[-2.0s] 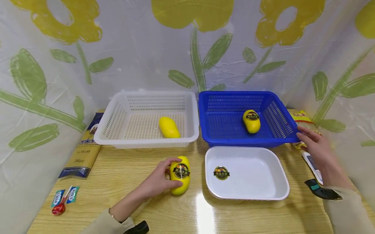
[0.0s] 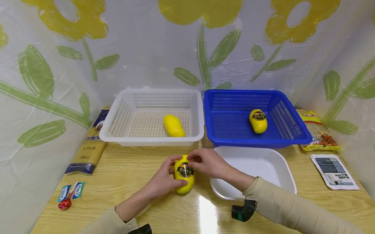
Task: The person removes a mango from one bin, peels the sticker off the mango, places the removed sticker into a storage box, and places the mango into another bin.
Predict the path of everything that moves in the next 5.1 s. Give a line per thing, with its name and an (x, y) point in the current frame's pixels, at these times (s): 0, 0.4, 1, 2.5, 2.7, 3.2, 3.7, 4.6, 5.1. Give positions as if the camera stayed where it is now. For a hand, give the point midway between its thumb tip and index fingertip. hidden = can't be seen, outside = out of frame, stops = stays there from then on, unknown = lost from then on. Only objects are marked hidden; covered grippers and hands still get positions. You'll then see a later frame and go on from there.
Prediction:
round black and gold sticker: (186, 170) (185, 170) (185, 170) (211, 157) (220, 157) (238, 163) (245, 170) (245, 173) (246, 173)
right hand: (184, 162) (183, 163) (183, 165) (205, 154) (214, 153) (231, 160) (237, 166) (237, 169) (237, 170)

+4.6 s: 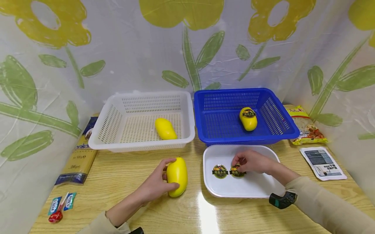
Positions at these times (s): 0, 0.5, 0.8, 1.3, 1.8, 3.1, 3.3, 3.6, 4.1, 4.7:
left hand: (174, 171) (174, 171) (175, 171) (174, 171) (175, 171) (117, 138) (98, 131) (96, 135) (95, 139) (95, 139)
right hand: (230, 168) (229, 168) (232, 169) (230, 169) (229, 172) (176, 174) (173, 175) (171, 173) (168, 172) (167, 175)

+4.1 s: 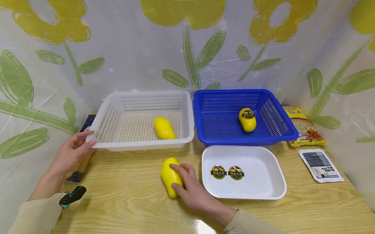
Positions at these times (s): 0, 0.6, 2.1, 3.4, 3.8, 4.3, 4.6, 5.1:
yellow mango: (172, 177) (171, 180) (157, 160) (139, 133) (139, 133) (139, 133) (142, 133) (142, 133)
right hand: (167, 172) (165, 175) (153, 155) (132, 128) unknown

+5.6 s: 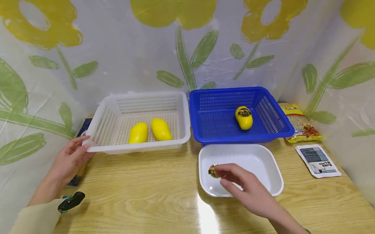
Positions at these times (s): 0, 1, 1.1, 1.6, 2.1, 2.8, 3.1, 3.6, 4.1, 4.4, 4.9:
left hand: (88, 141) (88, 141) (88, 141) (88, 141) (88, 141) (89, 141) (83, 126) (147, 94) (199, 95) (218, 98) (231, 102)
right hand: (213, 172) (286, 131) (286, 130) (281, 128) stops

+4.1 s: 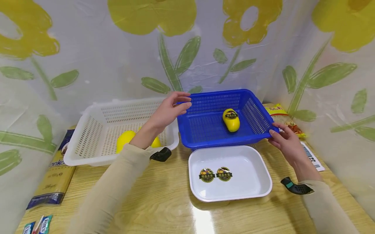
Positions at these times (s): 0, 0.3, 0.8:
left hand: (186, 100) (205, 102) (218, 105)

